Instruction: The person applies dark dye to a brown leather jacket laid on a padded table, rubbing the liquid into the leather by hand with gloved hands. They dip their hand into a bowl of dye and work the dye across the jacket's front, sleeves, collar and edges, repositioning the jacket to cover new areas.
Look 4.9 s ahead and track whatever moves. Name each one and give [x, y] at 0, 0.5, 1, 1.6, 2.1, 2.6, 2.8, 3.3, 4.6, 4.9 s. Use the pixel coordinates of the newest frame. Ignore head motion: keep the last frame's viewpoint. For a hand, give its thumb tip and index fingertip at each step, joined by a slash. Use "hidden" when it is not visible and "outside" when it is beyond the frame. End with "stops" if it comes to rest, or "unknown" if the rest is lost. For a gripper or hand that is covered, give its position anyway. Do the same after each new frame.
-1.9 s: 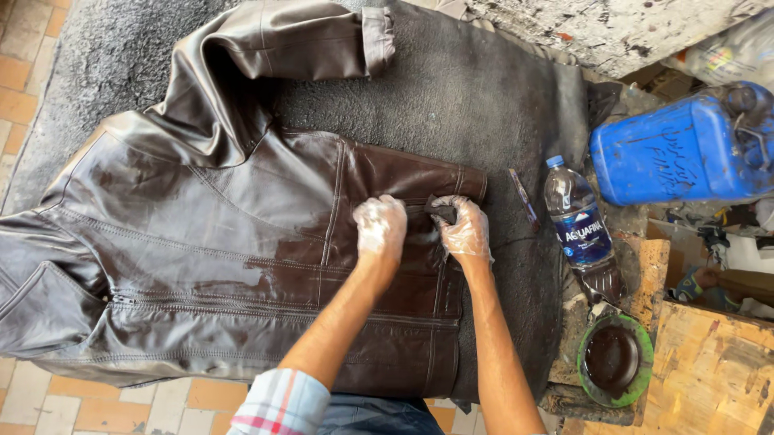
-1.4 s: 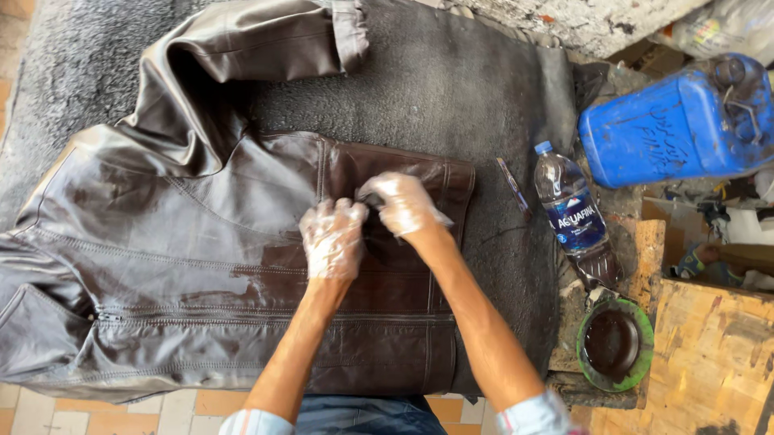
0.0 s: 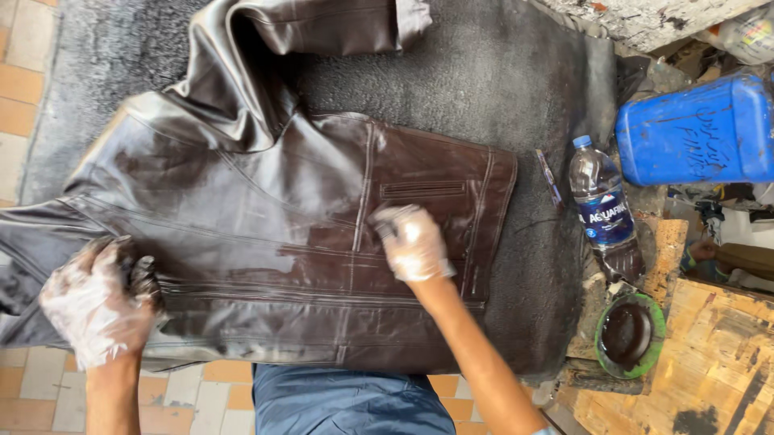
brown leather jacket: [296, 230] [271, 228] [271, 228] [277, 233] [299, 225] stops
dye-soaked applicator pad: [386, 227] [278, 246] [398, 259] [526, 303] [599, 327] [600, 303] [624, 317] [205, 198] [184, 174] [254, 211]
left hand: [141, 271]/[119, 257] [139, 253]/[130, 230] [144, 256]/[141, 224] [154, 238]/[142, 232] unknown
right hand: [404, 228]/[399, 218] [275, 247]/[275, 237] [385, 254]/[382, 241] [524, 312]/[527, 300] [603, 337]/[611, 323] [595, 308]/[608, 300] [603, 302]/[617, 295] [219, 202]/[214, 190] [190, 186]/[186, 165] [245, 217]/[235, 202]

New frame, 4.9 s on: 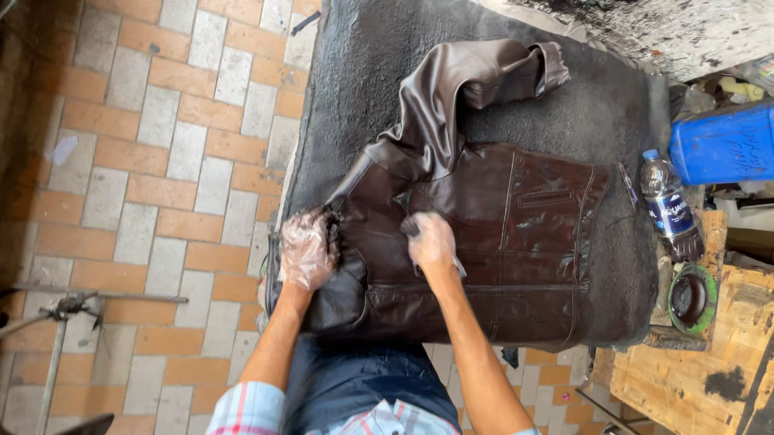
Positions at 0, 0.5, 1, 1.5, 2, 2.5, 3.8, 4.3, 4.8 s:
dye-soaked applicator pad: [411, 226] [447, 246] [401, 237] [456, 271] [498, 276] [500, 245] [452, 219] [426, 209] [360, 202]
right hand: [403, 231]/[396, 220] [437, 249]/[433, 237] [401, 240]/[390, 234] [453, 278]/[440, 264] [490, 278]/[480, 265] [494, 249]/[485, 236] [450, 224]/[446, 212] [422, 211]/[414, 201] [363, 212]/[348, 200]

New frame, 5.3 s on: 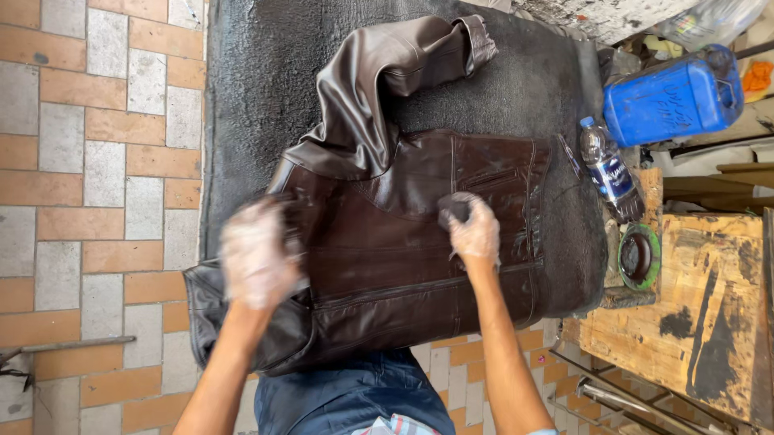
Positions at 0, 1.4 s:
brown leather jacket: [399, 230] [382, 249]
dye-soaked applicator pad: [455, 210] [387, 148]
left hand: [292, 241]/[288, 205] [336, 144]/[342, 135]
right hand: [440, 208]/[449, 194] [394, 151]/[395, 137]

